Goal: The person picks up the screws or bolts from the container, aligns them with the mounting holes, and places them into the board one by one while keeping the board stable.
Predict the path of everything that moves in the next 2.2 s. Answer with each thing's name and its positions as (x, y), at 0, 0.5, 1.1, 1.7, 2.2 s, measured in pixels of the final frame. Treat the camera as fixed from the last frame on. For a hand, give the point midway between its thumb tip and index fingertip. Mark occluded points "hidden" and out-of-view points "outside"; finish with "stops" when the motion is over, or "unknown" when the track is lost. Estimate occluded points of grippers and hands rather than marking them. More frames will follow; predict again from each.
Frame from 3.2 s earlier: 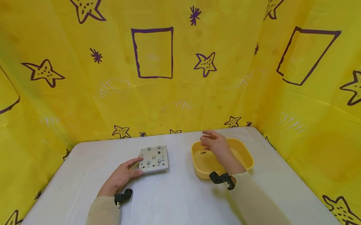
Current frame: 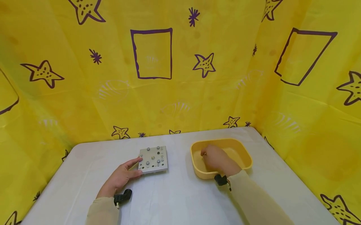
small dark metal bolt: hidden (188, 145) (166, 158) (163, 163) (162, 163)
right hand: (200, 157) (185, 144) (161, 156) (159, 162) (158, 163)

